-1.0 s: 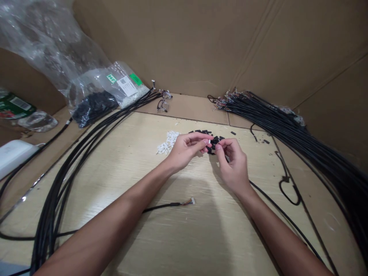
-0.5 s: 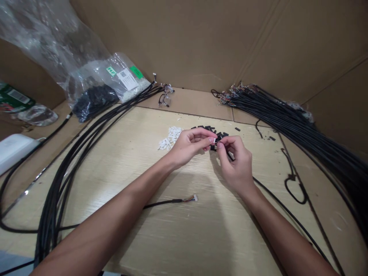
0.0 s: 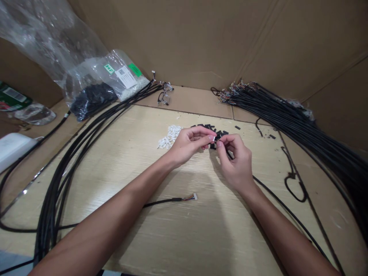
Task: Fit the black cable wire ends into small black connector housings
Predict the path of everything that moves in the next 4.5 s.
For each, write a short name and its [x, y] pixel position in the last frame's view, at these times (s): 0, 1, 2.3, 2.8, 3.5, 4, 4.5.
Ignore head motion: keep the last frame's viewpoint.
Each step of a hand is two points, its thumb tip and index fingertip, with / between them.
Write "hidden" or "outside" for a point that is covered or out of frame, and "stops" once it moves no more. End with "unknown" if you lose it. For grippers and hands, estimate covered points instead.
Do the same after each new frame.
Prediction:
right hand: [218, 143]/[218, 145] [217, 144]/[216, 145] [218, 143]/[217, 143] [218, 142]/[219, 143] [222, 138]/[224, 141] stops

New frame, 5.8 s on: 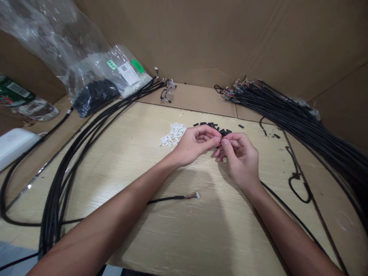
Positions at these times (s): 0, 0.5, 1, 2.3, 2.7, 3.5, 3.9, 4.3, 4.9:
left hand: [226, 142]/[219, 139] [225, 141]/[221, 137] [225, 141]/[220, 137] [224, 141]/[220, 139] [226, 142]/[220, 140] [223, 140]/[225, 141] [223, 143]/[225, 146] [222, 140]/[223, 142] [222, 141]/[221, 140]

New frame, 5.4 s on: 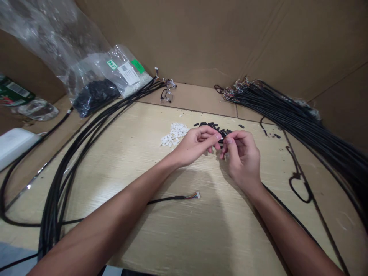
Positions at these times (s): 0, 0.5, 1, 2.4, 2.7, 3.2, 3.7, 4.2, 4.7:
black cable with wire ends: [281, 202] [278, 199] [280, 199] [281, 195] [280, 194] stops
left hand: [226, 136]/[219, 141] [223, 134]/[215, 144] [223, 137]/[216, 144] [228, 135]/[214, 143] [228, 136]/[216, 144] [226, 137]/[216, 144] [226, 139]/[215, 145] [217, 144]/[213, 148] [222, 142]/[216, 146]
right hand: [225, 138]/[226, 140] [223, 141]/[222, 142] [225, 140]/[224, 141] [224, 143]/[221, 143] [225, 142]/[222, 142] [227, 142]/[222, 142] [226, 143]/[221, 142] [223, 144]/[217, 145] [223, 144]/[216, 144]

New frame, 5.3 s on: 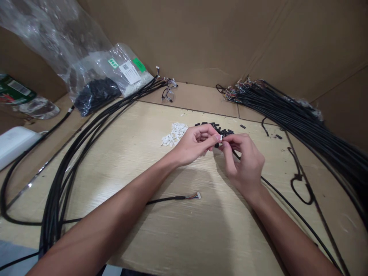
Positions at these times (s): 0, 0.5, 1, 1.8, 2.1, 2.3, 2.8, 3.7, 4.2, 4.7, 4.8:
left hand: [230, 138]/[217, 143] [229, 137]/[219, 143] [228, 138]/[216, 142] [223, 139]/[217, 146] stops

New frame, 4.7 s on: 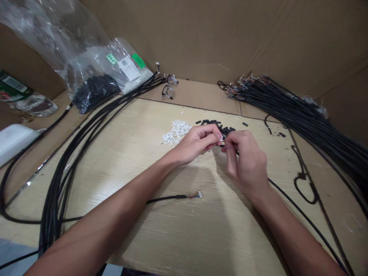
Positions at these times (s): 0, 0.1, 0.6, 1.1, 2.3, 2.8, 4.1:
black cable with wire ends: [287, 196] [287, 196] [285, 195] [284, 195] [285, 202] stops
left hand: [224, 137]/[217, 144] [225, 137]/[217, 144] [230, 136]/[218, 144] [231, 137]/[218, 144] [231, 140]/[223, 144] [229, 138]/[221, 138] [226, 137]/[222, 134]
right hand: [228, 142]/[223, 146] [228, 142]/[222, 145] [227, 142]/[222, 144] [226, 142]/[222, 144] [227, 138]/[226, 139] stops

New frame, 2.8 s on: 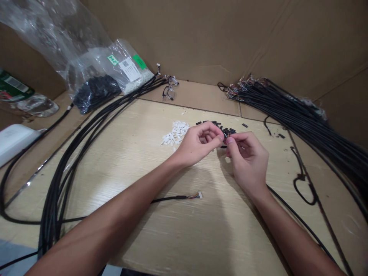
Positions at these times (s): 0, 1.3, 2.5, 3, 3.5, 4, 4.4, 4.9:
black cable with wire ends: [285, 202] [284, 204] [286, 205] [287, 206] [286, 204] [287, 205] [254, 174] [226, 148]
right hand: [227, 139]/[226, 141] [226, 139]/[226, 141] [225, 137]/[228, 141] [230, 135]/[237, 137] [227, 138]/[225, 140] stops

